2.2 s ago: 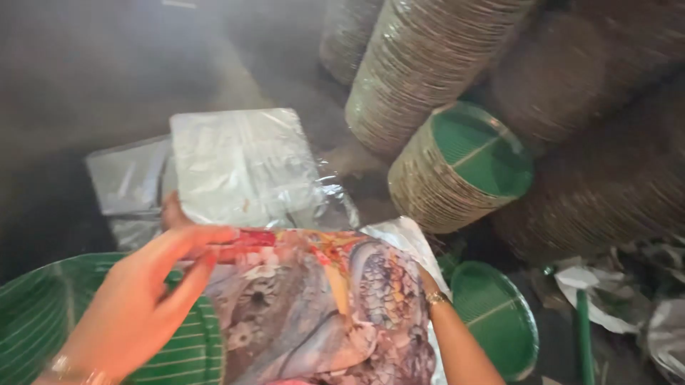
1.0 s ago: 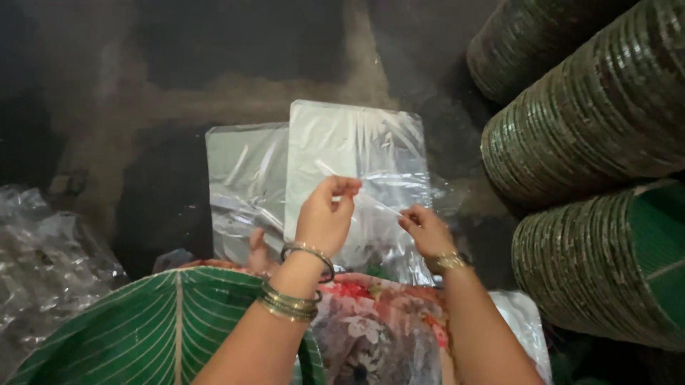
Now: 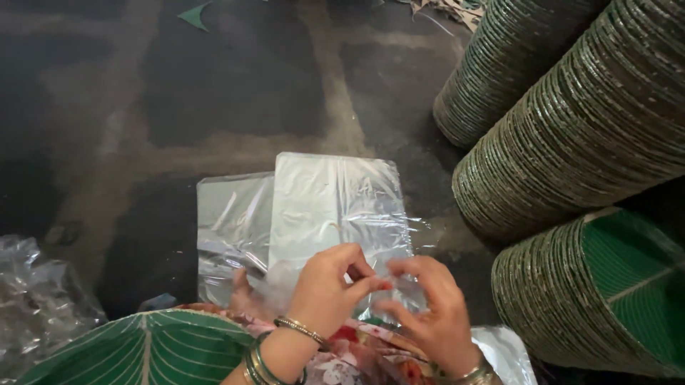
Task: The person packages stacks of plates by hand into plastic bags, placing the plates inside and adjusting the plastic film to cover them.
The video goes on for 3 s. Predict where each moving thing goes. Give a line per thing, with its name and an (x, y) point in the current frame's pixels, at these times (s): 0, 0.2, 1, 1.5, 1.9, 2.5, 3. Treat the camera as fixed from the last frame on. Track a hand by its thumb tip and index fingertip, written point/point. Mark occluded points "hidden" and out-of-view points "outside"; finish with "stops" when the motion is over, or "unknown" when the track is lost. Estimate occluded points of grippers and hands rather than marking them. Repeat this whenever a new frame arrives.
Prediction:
clear plastic bag: (380, 299) (382, 292) (393, 299) (392, 300) (383, 296) (403, 268) (368, 265)
left hand: (380, 279)/(364, 277) (372, 264)/(361, 284) (389, 280)/(380, 286) (384, 288)/(367, 282) (374, 261)/(375, 244) (319, 240)/(327, 232) (236, 223)/(278, 210)
right hand: (385, 301)/(395, 267) (403, 280)/(395, 276) (412, 264)/(408, 283) (400, 280)/(405, 256) (404, 285)/(389, 270) (505, 251)/(504, 221) (474, 258)/(481, 212)

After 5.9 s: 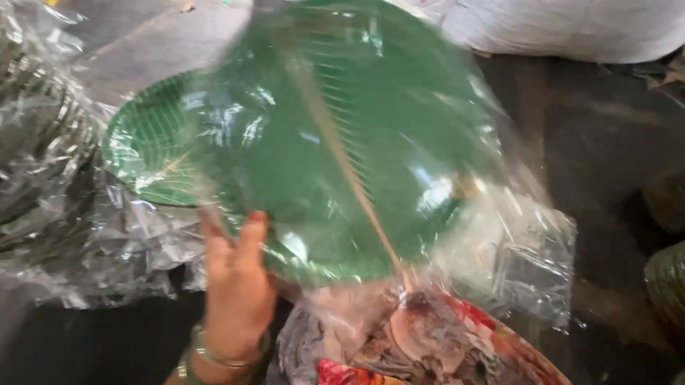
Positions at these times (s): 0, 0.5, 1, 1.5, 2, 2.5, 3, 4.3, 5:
stack of green leaf-print plates: (337, 144) (186, 125) hidden hidden hidden hidden hidden hidden hidden
clear plastic bag: (359, 160) (208, 132) hidden hidden hidden hidden hidden hidden hidden
stack of green leaf-print plates: hidden hidden hidden outside outside (579, 314) (573, 333) (480, 246) (498, 380)
left hand: (268, 225)/(236, 189) (229, 128)/(219, 106) (372, 196)/(384, 177) (461, 332)/(469, 329) (463, 340)/(472, 334) (535, 353)/(549, 292) (532, 374)/(537, 288) (437, 236)/(433, 219) (461, 317)/(468, 285)

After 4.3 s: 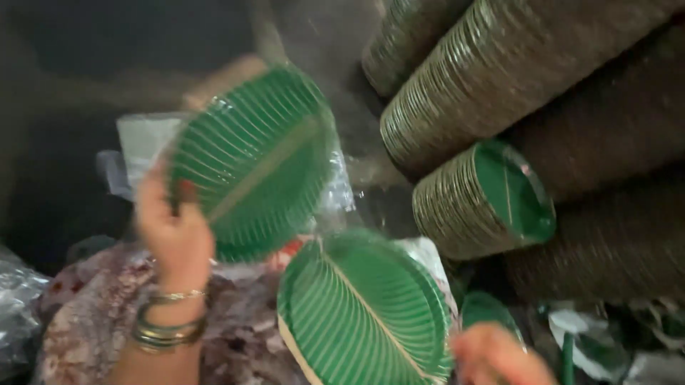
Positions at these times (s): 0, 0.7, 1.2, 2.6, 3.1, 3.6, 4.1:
stack of green leaf-print plates: (252, 166) (286, 276) (326, 263) (320, 280) (321, 278) (324, 282) (315, 273)
few green leaf-print plates: (490, 319) (460, 297) (472, 264) hidden hidden hidden hidden
small bunch of green leaf-print plates: hidden (492, 148) (492, 148) (484, 155) (485, 164) (485, 165) (410, 201)
left hand: (191, 179)/(173, 156) (266, 246)/(259, 205) (270, 235)/(269, 212) (263, 250)/(266, 219) (264, 252)/(266, 222) (267, 252)/(269, 222) (261, 241)/(260, 209)
right hand: (489, 349)/(473, 325) (475, 342)/(470, 344) (514, 299)/(530, 284) (486, 181)/(492, 165) (476, 192)/(480, 178) (479, 188)/(483, 178) (438, 292)/(433, 288)

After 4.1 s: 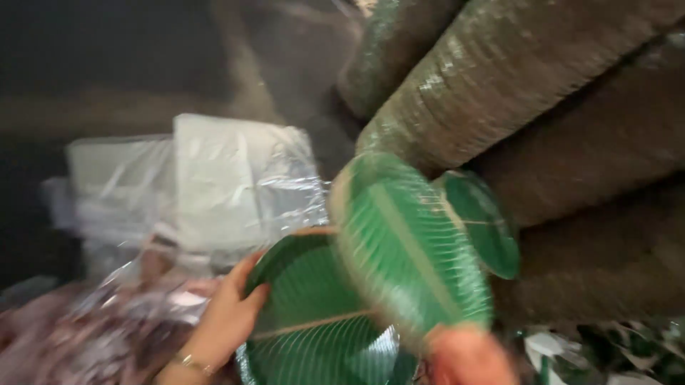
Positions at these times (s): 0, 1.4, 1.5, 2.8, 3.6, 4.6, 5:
stack of green leaf-print plates: (316, 315) (395, 359) (403, 358) (118, 326) stops
clear plastic bag: hidden hidden hidden hidden (293, 220) (321, 242) (320, 245)
left hand: (265, 285)/(267, 253) outside outside (286, 170)/(291, 160) (298, 226)/(307, 187) (316, 230)/(308, 229) (312, 230)/(299, 228)
right hand: (440, 347)/(434, 342) outside outside (245, 271)/(241, 256) (315, 227)/(311, 226) (345, 209)/(340, 206) (334, 227)/(338, 203)

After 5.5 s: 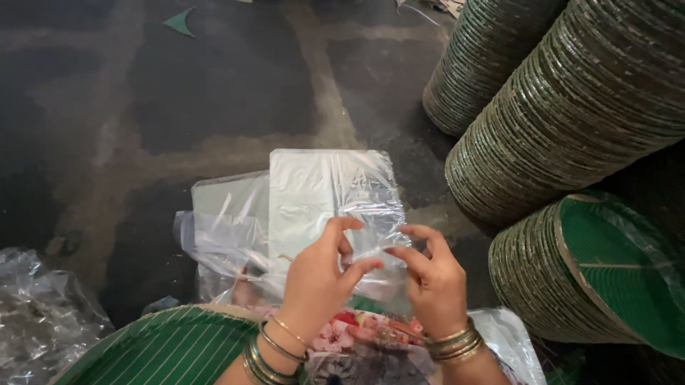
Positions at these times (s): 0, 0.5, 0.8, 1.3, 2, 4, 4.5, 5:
stack of green leaf-print plates: (182, 358) (182, 358) (182, 358) (182, 358) (182, 358) outside outside hidden
clear plastic bag: (375, 278) (375, 253) (365, 244) (364, 228) (265, 234) outside outside hidden
left hand: (368, 257)/(357, 229) (338, 254)/(349, 244) (328, 251)/(345, 199) (276, 210)/(277, 196) (128, 237)/(168, 185) outside outside (122, 303)/(156, 272)
right hand: (410, 266)/(392, 251) (432, 252)/(413, 229) (415, 256)/(395, 231) (473, 241)/(456, 210) (362, 254)/(342, 216) unknown

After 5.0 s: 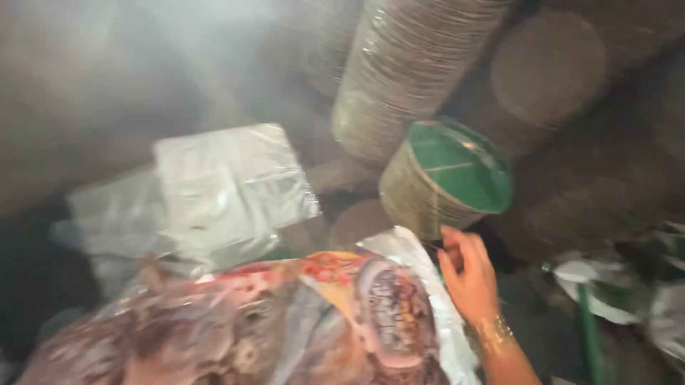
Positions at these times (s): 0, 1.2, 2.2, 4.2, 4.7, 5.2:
stack of green leaf-print plates: (458, 166) (326, 239) (279, 253) (325, 287) (369, 293) (370, 295)
few green leaf-print plates: hidden hidden (510, 279) (465, 340) stops
left hand: (34, 287)/(66, 254) (289, 297)/(281, 229) (222, 266)/(212, 228) (288, 347)/(293, 299) (337, 327)/(334, 297) (334, 336)/(338, 301)
right hand: (442, 259)/(445, 237) (342, 309)/(338, 265) (511, 313)/(505, 302) unknown

